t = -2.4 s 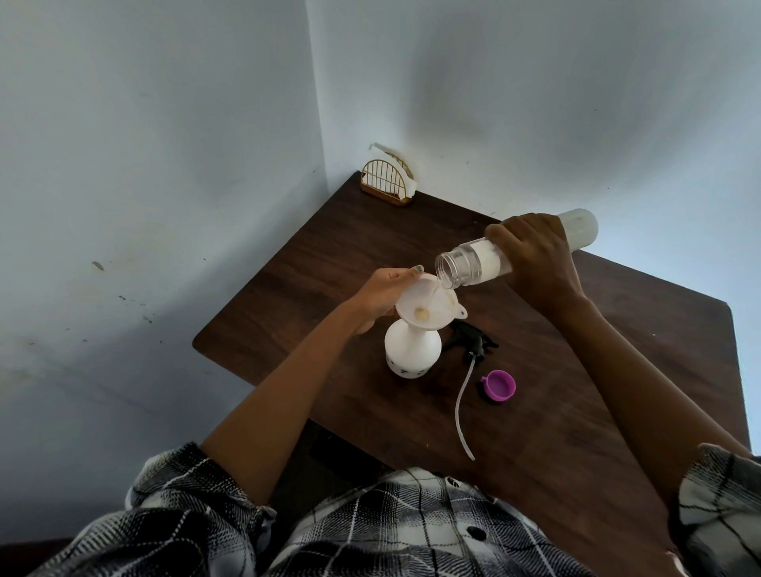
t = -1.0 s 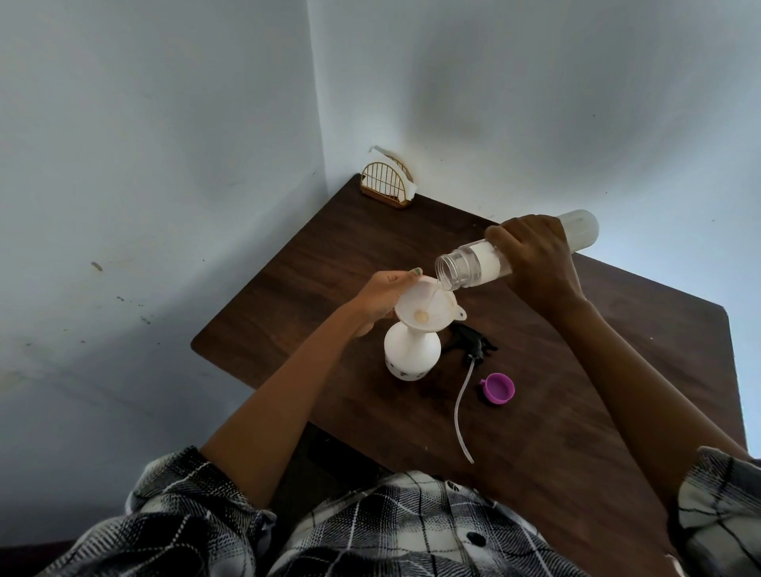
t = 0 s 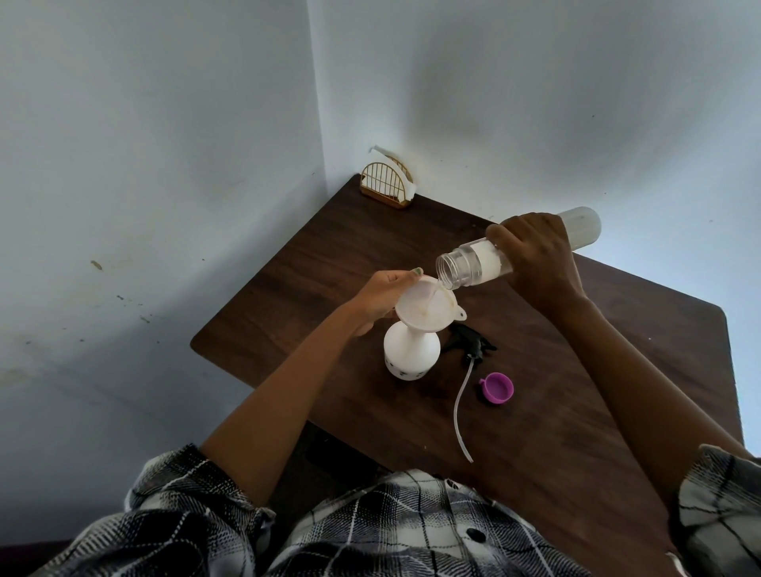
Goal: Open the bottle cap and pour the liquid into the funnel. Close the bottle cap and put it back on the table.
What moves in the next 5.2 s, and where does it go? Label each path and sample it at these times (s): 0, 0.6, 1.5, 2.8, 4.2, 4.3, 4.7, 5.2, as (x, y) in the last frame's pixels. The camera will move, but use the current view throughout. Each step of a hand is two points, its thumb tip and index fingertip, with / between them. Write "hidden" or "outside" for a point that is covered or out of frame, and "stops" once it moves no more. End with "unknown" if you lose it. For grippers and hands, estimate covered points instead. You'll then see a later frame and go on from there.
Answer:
tall frosted plastic bottle: (517, 247) (517, 248) (497, 269) (492, 171) (487, 187) (486, 186) (485, 193) (485, 201)
purple bottle cap: (497, 388) (497, 388) (497, 388) (497, 388) (540, 17) (523, 55) (516, 94) (523, 103)
left hand: (420, 269)/(428, 283) (419, 269)/(428, 285) (422, 274)/(430, 282) (521, 159)/(501, 127) (517, 171)/(500, 139) (516, 166)/(498, 133) (525, 170)/(499, 136) (518, 184)/(504, 145)
right hand: (505, 247)/(496, 234) (508, 247)/(496, 236) (480, 277)/(481, 256) (474, 257)/(505, 196) (506, 45)/(546, 7) (488, 85)/(524, 47) (506, 133)/(482, 85) (490, 46)/(547, 102)

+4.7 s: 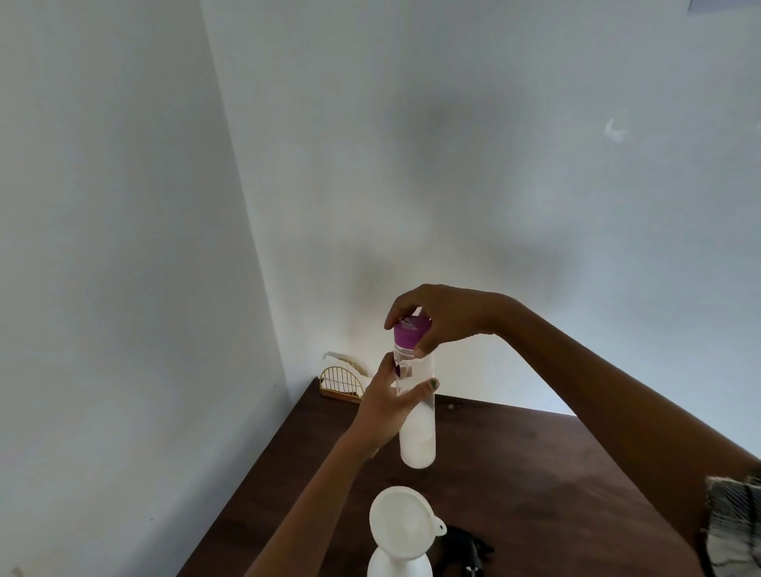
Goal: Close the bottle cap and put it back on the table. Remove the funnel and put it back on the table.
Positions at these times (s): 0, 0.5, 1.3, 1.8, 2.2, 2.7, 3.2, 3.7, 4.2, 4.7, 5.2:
tall frosted plastic bottle: (416, 402) (419, 406) (416, 409) (421, 413) (422, 418) (423, 430) (399, 376) (392, 373) stops
purple bottle cap: (413, 332) (419, 338) (413, 342) (411, 346) (416, 352) (422, 378) (397, 349) (388, 345) stops
white spray bottle body: (400, 566) (400, 566) (400, 566) (400, 566) (400, 566) (400, 566) hidden hidden hidden outside outside
left hand: (441, 377)/(415, 351) (441, 386)/(422, 355) (436, 385)/(417, 358) (436, 389)/(418, 360) (439, 396)/(424, 365) (441, 418)/(428, 390) (407, 380)/(391, 359) (405, 381)/(376, 357) (397, 416)/(377, 393) outside/(376, 544) (406, 573)/(383, 540)
right hand: (415, 358)/(389, 327) (385, 309)/(437, 331) (390, 314)/(436, 323) (400, 372)/(383, 329) (410, 376)/(391, 352) (417, 400)/(407, 368) (398, 364)/(388, 339) (393, 359)/(380, 333) (403, 363)/(399, 318) (411, 494)/(408, 461) (418, 505)/(408, 472)

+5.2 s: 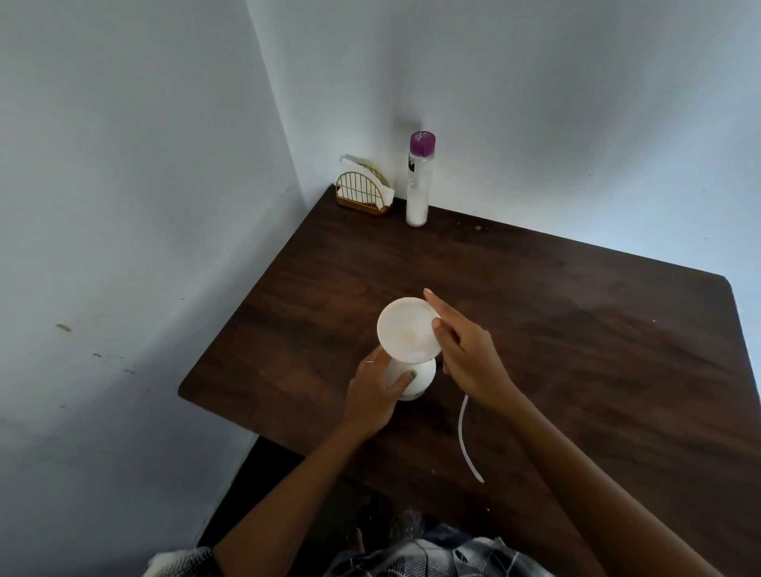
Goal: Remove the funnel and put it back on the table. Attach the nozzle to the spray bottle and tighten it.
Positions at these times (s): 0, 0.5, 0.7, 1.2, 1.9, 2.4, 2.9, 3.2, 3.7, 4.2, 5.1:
white plastic funnel: (410, 330) (412, 322) (418, 315) (451, 274) (481, 241) (476, 228) (476, 230) (485, 233) stops
black spray nozzle with tube: (464, 352) (464, 352) (464, 352) (464, 352) (464, 352) (464, 352) (464, 352) (464, 352) (467, 345) (476, 330) (463, 211)
left hand: (413, 366)/(394, 339) (416, 369)/(399, 341) (414, 369)/(397, 338) (408, 377)/(400, 332) (467, 230)/(456, 224) (485, 237)/(458, 230) (475, 242)/(449, 227) (440, 255)/(442, 250) (388, 368)/(400, 340) (410, 371)/(394, 343) (422, 348)/(410, 334)
right hand: (434, 318)/(428, 287) (440, 312)/(437, 285) (447, 308)/(443, 281) (483, 277)/(472, 256) (501, 243)/(503, 226) (479, 240)/(493, 213) (485, 250)/(502, 213) (506, 273)/(511, 256) (450, 352)/(480, 338) (476, 338)/(490, 331) (459, 236)/(488, 215)

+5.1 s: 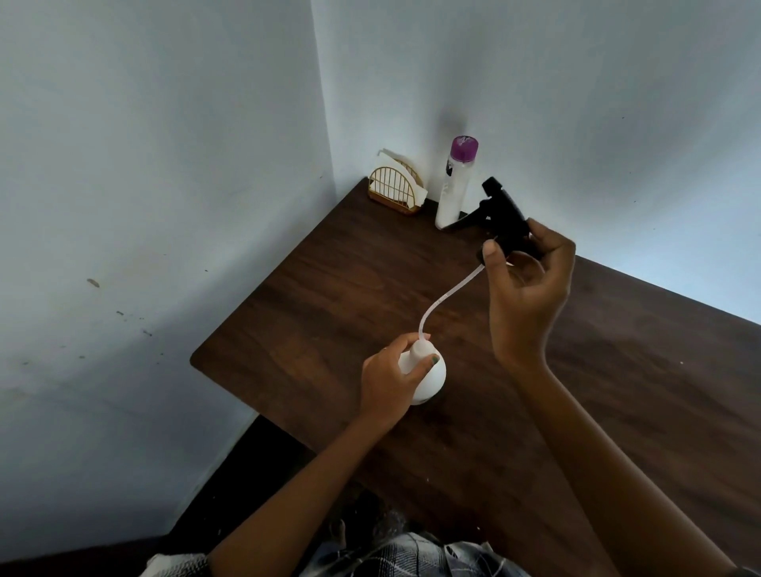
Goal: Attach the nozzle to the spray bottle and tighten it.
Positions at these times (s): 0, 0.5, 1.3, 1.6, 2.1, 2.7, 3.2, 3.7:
black spray nozzle with tube: (502, 220) (451, 290) (422, 320) (415, 331) (421, 324) (431, 331) stops
left hand: (437, 354)/(426, 337) (438, 353)/(428, 335) (431, 349)/(419, 335) (433, 353)/(422, 344) (430, 355)/(421, 341) (426, 360)/(421, 332) (422, 360)/(417, 337) (429, 357)/(419, 338)
right hand: (494, 245)/(528, 228) (446, 310)/(471, 280) (411, 345)/(426, 307) (409, 353)/(414, 316) (402, 345)/(420, 328) (416, 357)/(421, 335) stops

